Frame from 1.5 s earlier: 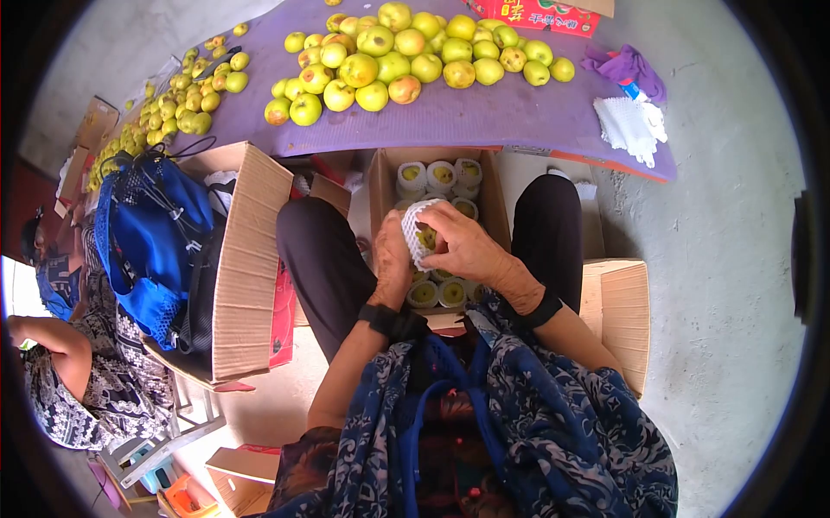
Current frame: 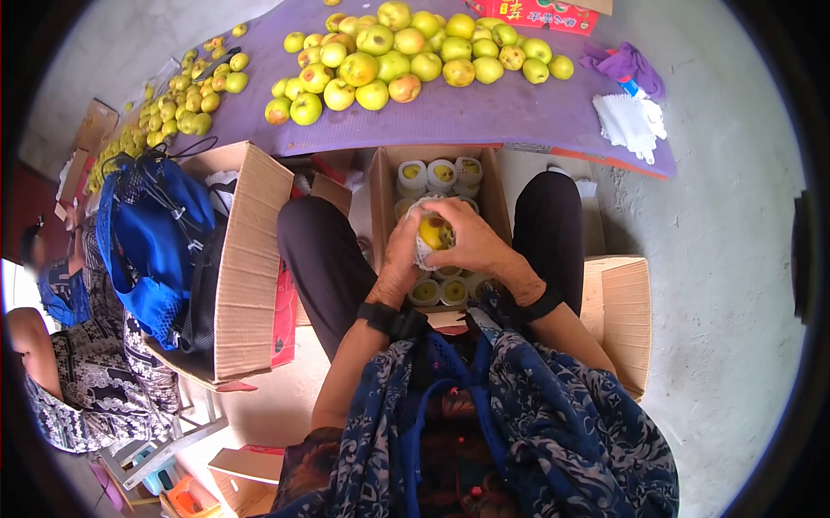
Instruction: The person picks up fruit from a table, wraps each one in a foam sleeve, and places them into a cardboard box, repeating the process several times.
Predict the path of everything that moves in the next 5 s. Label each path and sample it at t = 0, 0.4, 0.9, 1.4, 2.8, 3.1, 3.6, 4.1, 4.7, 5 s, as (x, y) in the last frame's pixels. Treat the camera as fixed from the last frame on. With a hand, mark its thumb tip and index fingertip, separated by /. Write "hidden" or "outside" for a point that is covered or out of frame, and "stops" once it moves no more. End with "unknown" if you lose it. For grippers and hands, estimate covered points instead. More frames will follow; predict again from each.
yellow-green apple with a brown spot: (434, 233) (426, 228) (419, 228) (425, 225) (451, 241) (455, 239) (452, 231) (431, 191) (432, 225) (432, 228)
white foam net sleeve: (431, 236) (428, 233) (419, 232) (424, 225) (451, 243) (455, 240) (450, 230) (430, 186) (435, 222) (436, 226)
left hand: (411, 207)/(432, 206) (384, 205)/(424, 202) (377, 207)/(418, 199) (385, 208)/(420, 205) (430, 224)/(430, 221) (431, 224)/(430, 220) (438, 220)/(432, 209) (429, 187)/(426, 174) (425, 225)/(424, 192) (428, 227)/(426, 198)
right hand: (431, 264)/(426, 211) (428, 263)/(435, 202) (432, 260)/(442, 207) (428, 237)/(434, 217) (455, 251)/(451, 212) (457, 244)/(454, 210) (444, 239)/(449, 210) (425, 211)/(438, 166) (450, 199)/(426, 205) (456, 203)/(430, 208)

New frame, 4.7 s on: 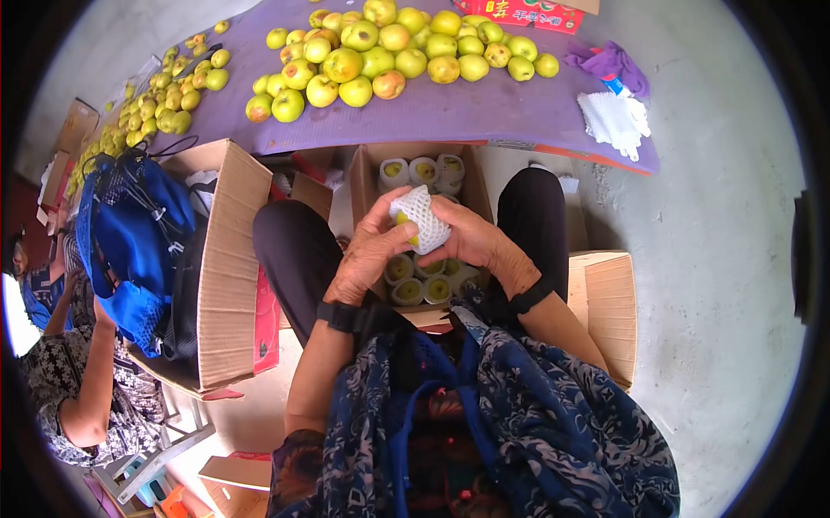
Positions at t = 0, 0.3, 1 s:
yellow-green apple with a brown spot: (418, 223) (418, 225) (434, 181)
white foam net sleeve: (421, 220) (422, 224) (431, 182)
left hand: (411, 223)/(409, 189) (414, 225)/(411, 196) (333, 149)/(344, 142)
right hand: (437, 196)/(411, 203) (442, 200)/(415, 206) (423, 191)/(434, 166)

